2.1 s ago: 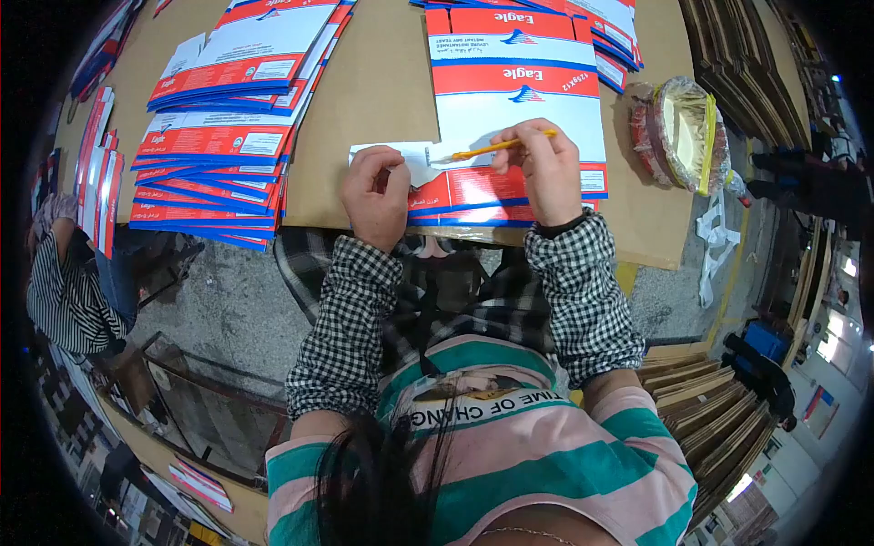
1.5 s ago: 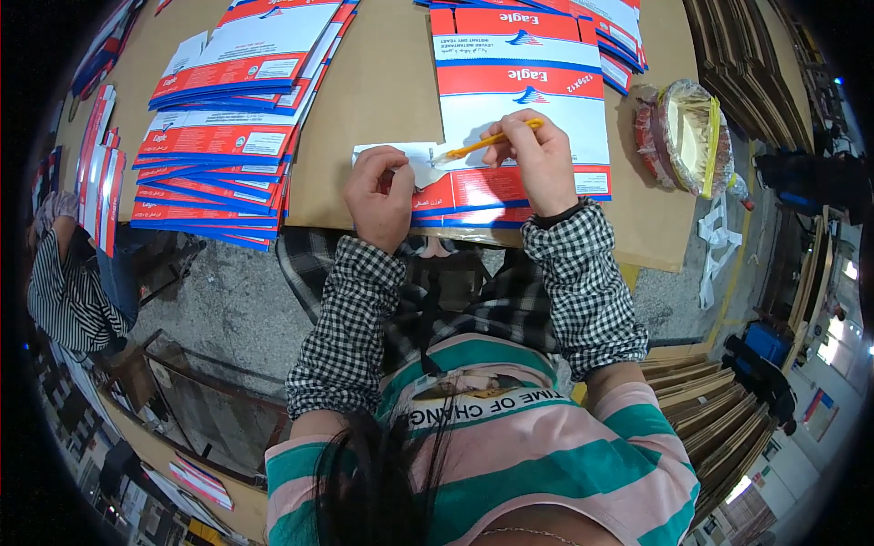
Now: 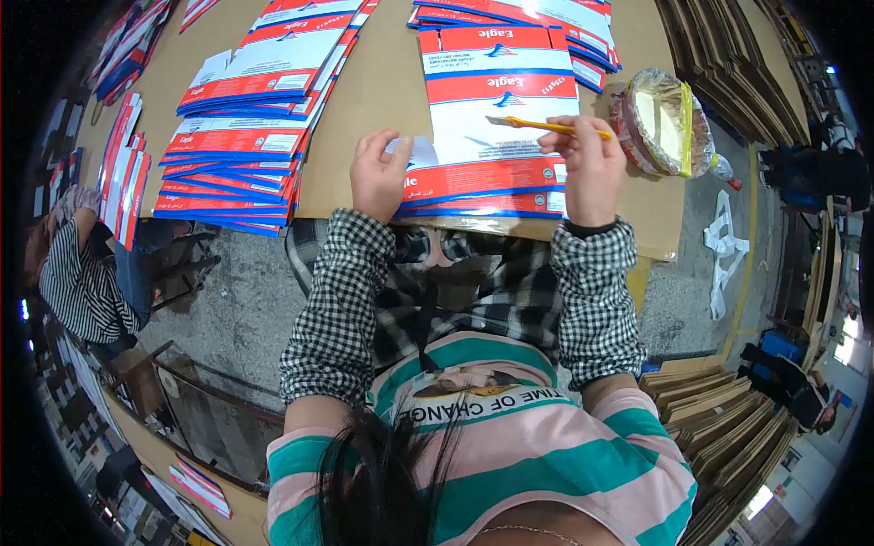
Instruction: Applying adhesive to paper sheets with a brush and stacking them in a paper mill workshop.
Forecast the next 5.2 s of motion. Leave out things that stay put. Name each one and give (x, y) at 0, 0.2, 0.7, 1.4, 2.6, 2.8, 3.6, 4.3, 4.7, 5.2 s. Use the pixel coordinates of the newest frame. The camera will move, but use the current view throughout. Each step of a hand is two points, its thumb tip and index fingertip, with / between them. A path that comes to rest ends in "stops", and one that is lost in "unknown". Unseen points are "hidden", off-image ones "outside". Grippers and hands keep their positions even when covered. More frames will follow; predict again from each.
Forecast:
yellow-handled glue brush: (549, 127) (582, 154) (658, 184) (759, 202) (688, 151) (705, 165) (665, 180) (666, 184) (660, 174) (661, 186)
red, white and blue Eagle carton sheet: (494, 120) (495, 119) (488, 122) outside (271, 19) (282, 50) stops
red, white and blue Eagle carton sheet: (546, 12) (546, 12) (546, 12) (546, 12) (546, 12) (546, 12) (546, 12) outside (562, 8) (525, 161)
left hand: (405, 142)/(396, 131) (399, 139)/(381, 127) (397, 221)/(403, 193) (192, 85)/(198, 63) (271, 77)/(281, 45) (275, 107)/(285, 87) (396, 196)/(388, 146) (457, 50)/(463, 1) (420, 65)/(428, 38) (393, 202)/(396, 154)
right hand: (584, 119)/(567, 120) (623, 154)/(606, 150) (700, 199)/(681, 185) (790, 259)/(780, 226) (746, 186)/(721, 162) (756, 199)/(731, 174) (718, 202)/(699, 189) (708, 199)/(692, 191) (707, 190)/(692, 181) (716, 204)/(695, 188)

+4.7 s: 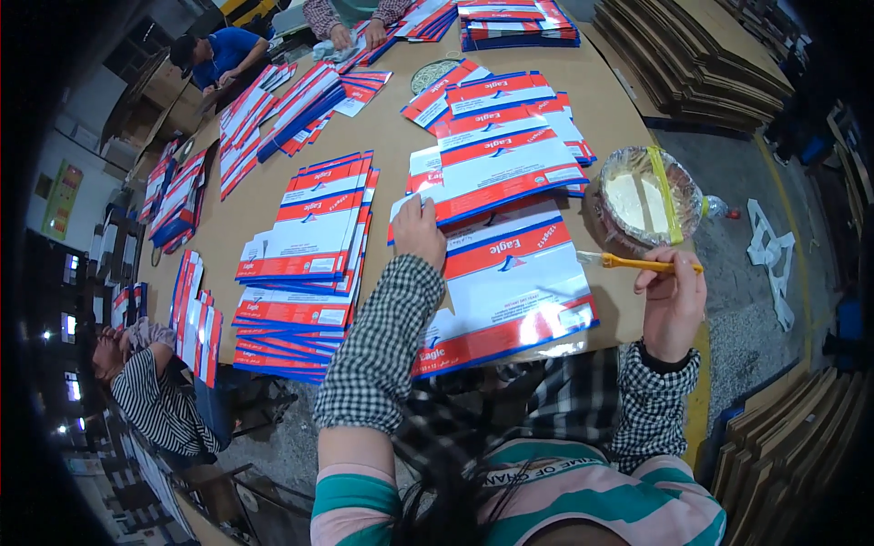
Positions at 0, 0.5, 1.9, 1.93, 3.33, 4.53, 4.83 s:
yellow-handled glue brush: (639, 263) (639, 278) (698, 201) (695, 196) (636, 198) (503, 297) (495, 296)
red, white and blue Eagle carton sheet: (500, 162) (508, 292) (507, 284) (510, 284) (510, 283) (503, 278) (497, 270)
left hand: (431, 224)/(429, 198) (438, 347)/(430, 307) (426, 327)/(418, 316) (427, 327)/(418, 315) (421, 321)/(415, 307) (432, 335)/(429, 328) (432, 338)/(429, 327)
right hand: (687, 256)/(670, 255) (693, 269)/(670, 265) (740, 196)/(726, 196) (727, 186)/(714, 187) (635, 186)/(631, 194) (531, 263)/(517, 279) (516, 263)/(504, 280)

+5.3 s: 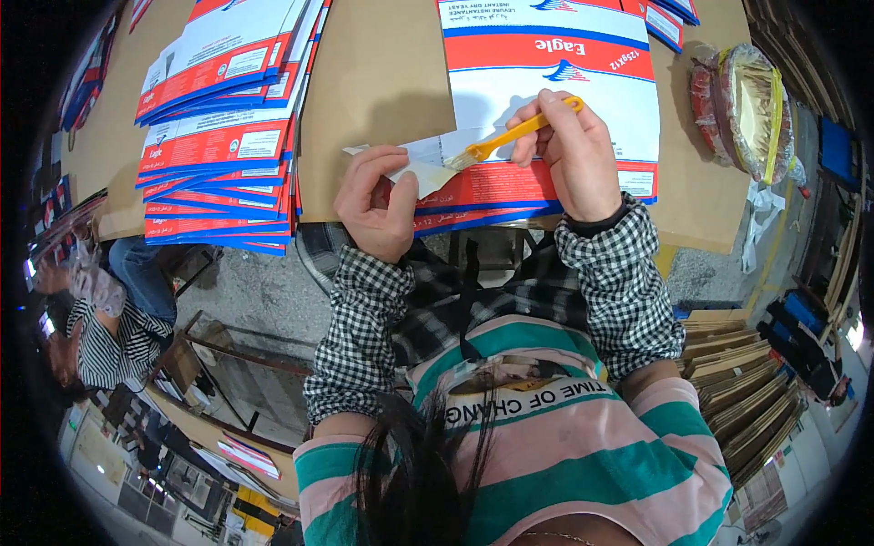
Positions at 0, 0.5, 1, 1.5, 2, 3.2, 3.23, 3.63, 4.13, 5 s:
yellow-handled glue brush: (513, 136) (507, 144) (507, 154) (503, 158) (506, 162) (524, 154) (527, 148) (511, 138) stops

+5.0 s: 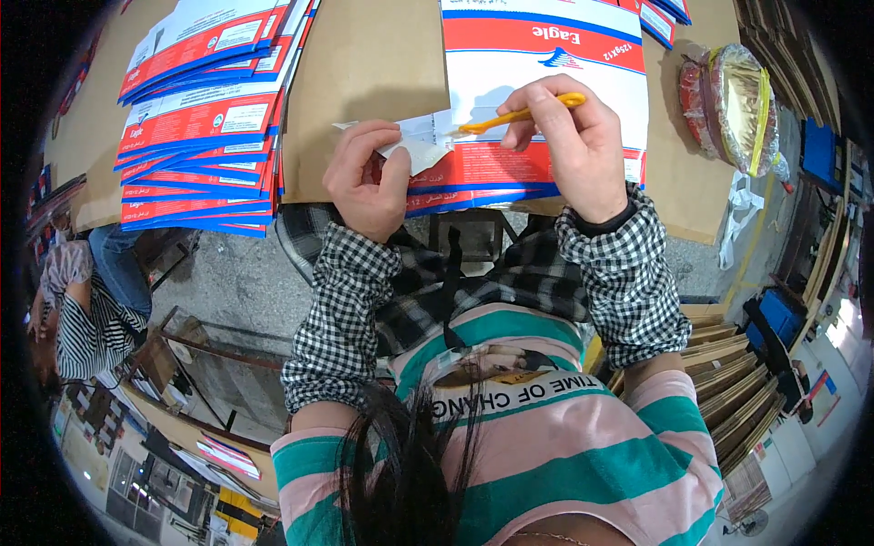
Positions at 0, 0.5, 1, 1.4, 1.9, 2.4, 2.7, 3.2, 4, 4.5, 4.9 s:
yellow-handled glue brush: (513, 117) (514, 114) (506, 109) (497, 106) (491, 106) (496, 111) (497, 112) (512, 108) (530, 110) (618, 160) (641, 171)
red, white and blue Eagle carton sheet: (537, 83) (537, 83) (537, 83) (538, 85) (538, 86) (538, 87) (538, 88) (542, 90) (537, 84) (522, 74) (508, 57)
left hand: (399, 148)/(395, 135) (397, 148)/(395, 134) (399, 147)/(396, 135) (399, 148)/(396, 135) (400, 149)/(397, 137) (399, 148)/(396, 136) (398, 146)/(395, 134) (399, 147)/(397, 136) (393, 133)/(394, 124) (391, 85)/(379, 80) (394, 67)/(362, 66)
right hand: (533, 94)/(514, 105) (535, 88)/(513, 98) (525, 81)/(506, 95) (511, 82)/(499, 92) (505, 79)/(492, 91) (513, 81)/(503, 93) (507, 86)/(495, 102) (543, 73)/(515, 93) (579, 80)/(544, 95) (677, 152)/(643, 149) (694, 179)/(670, 172)

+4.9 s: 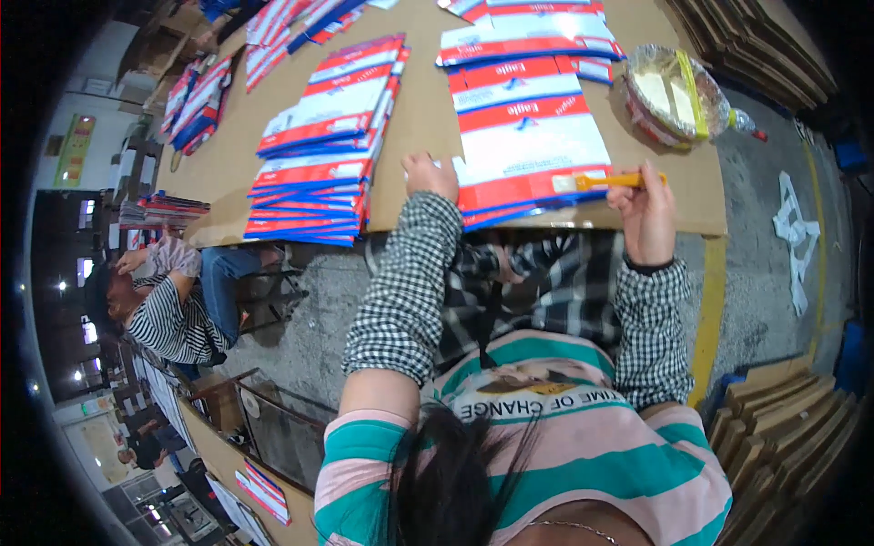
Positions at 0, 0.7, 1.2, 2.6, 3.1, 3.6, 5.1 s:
yellow-handled glue brush: (609, 180) (630, 178) (640, 181) (615, 123) (622, 141) (649, 163) (708, 142)
red, white and blue Eagle carton sheet: (526, 145) (526, 152) (514, 156) (343, 108) stops
red, white and blue Eagle carton sheet: (530, 27) (530, 27) (530, 27) (530, 27) (530, 27) (543, 36) (524, 140)
left hand: (447, 158)/(428, 159) (446, 223)/(402, 220) (424, 216)/(410, 221) (309, 128)/(292, 137) (380, 132)/(360, 119) (478, 87)/(474, 58) (450, 198)/(442, 180)
right hand: (653, 168)/(633, 172) (678, 168)/(657, 173) (686, 172)/(664, 175) (673, 110)/(645, 112) (682, 130)/(653, 130) (699, 157)/(676, 157) (744, 141)/(721, 138)

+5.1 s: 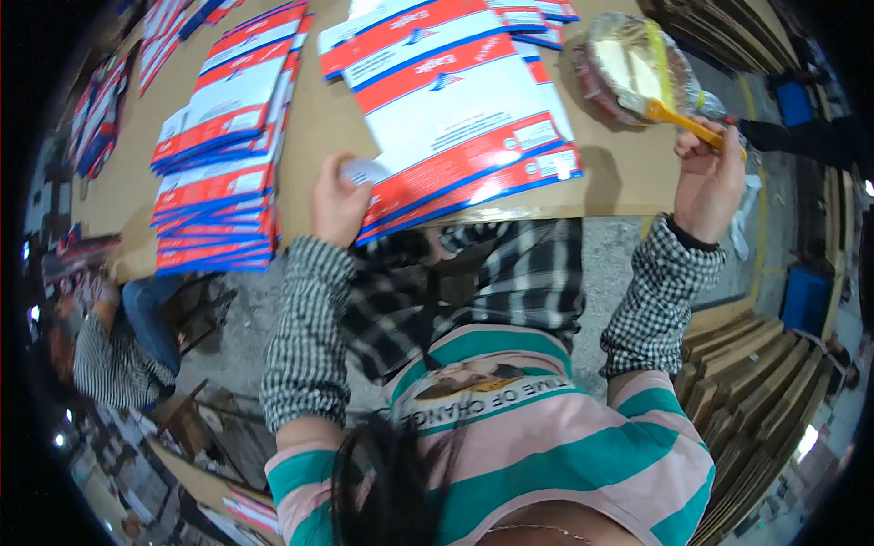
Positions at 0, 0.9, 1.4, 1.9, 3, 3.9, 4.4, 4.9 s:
yellow-handled glue brush: (680, 121) (644, 64) (516, 109) (425, 136) (413, 142) (404, 158) (410, 150) (423, 136)
red, white and blue Eagle carton sheet: (448, 112) (446, 112) (437, 105) (429, 107) hidden hidden (426, 106) (426, 106)
left hand: (362, 188)/(350, 167) (345, 199)/(343, 182) (343, 195)/(349, 184) (347, 206)/(353, 193) unknown
right hand: (723, 127)/(697, 119) (672, 46)/(656, 54) (561, 71)/(538, 88) (443, 94)/(433, 115) (429, 114)/(420, 132) (419, 133)/(412, 148) (427, 124)/(418, 138) (441, 107)/(430, 122)

